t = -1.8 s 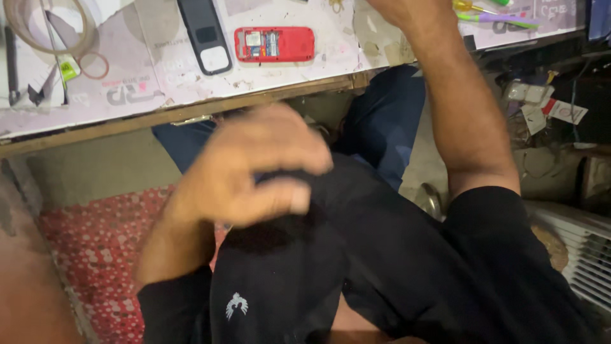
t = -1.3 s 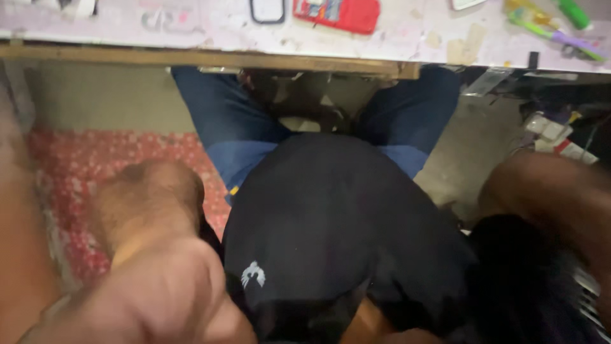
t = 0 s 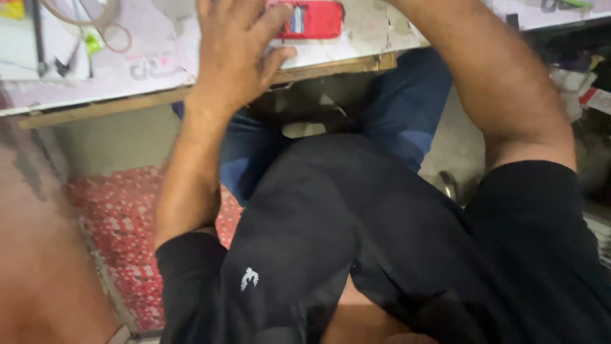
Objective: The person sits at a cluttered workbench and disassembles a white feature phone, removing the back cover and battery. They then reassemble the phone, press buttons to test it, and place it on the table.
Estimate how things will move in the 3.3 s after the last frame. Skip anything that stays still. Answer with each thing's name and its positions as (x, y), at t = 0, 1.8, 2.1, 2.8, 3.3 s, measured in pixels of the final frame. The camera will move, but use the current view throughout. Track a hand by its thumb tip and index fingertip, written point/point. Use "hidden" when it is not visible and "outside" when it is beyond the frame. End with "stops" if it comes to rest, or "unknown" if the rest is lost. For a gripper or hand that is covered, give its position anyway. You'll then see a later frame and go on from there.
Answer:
left hand: (283, 55)/(278, 17) outside unknown

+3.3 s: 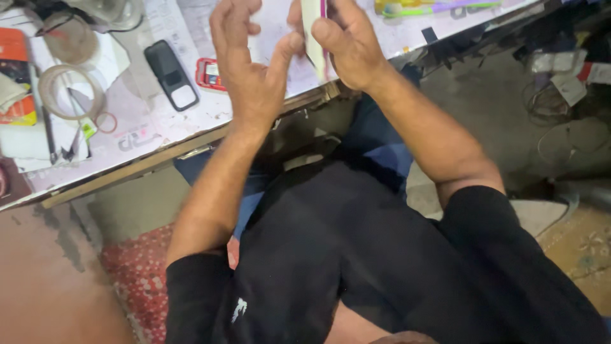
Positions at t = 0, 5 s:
white and magenta feature phone: (317, 33) (279, 17)
left hand: (299, 38)/(270, 8) outside/(257, 14)
right hand: (320, 29)/(299, 9) outside

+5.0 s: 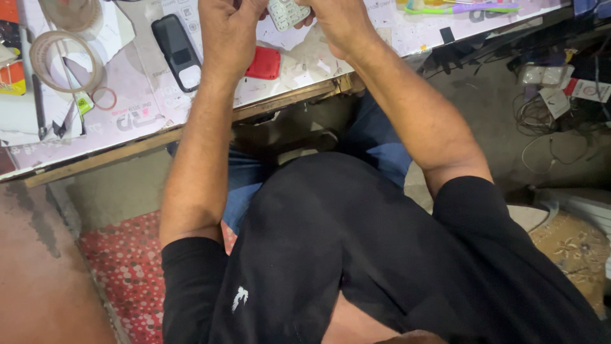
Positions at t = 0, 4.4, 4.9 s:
red phone body: (262, 63) (207, 65) (172, 50)
black phone front casing: (178, 53) (125, 41) (123, 29)
left hand: outside/(264, 6) (222, 67)/(205, 34) outside/(259, 9)

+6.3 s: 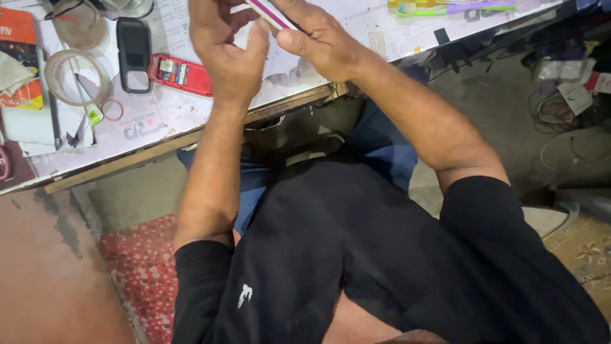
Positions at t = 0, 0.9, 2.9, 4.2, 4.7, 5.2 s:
white and magenta feature phone: (273, 15) (272, 11) (338, 18) (315, 30) (327, 23) (340, 15)
white phone back cover: hidden hidden (324, 19) (304, 33) (298, 22) (291, 11)
left hand: (259, 22)/outside (245, 3)/outside (332, 38)/outside (299, 9)/outside unknown
right hand: (282, 41)/(263, 0) (281, 36)/outside outside/(307, 11) (307, 30)/(299, 20) unknown

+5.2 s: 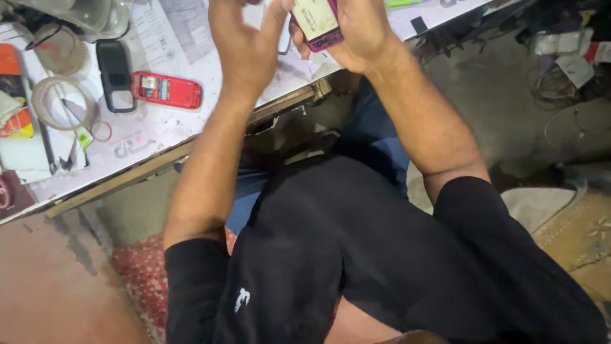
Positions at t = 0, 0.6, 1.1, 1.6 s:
white and magenta feature phone: (317, 23) (300, 25) (288, 29) (289, 29)
right hand: outside/(291, 8) outside/(276, 9) outside/(272, 7) (287, 1)/(270, 8)

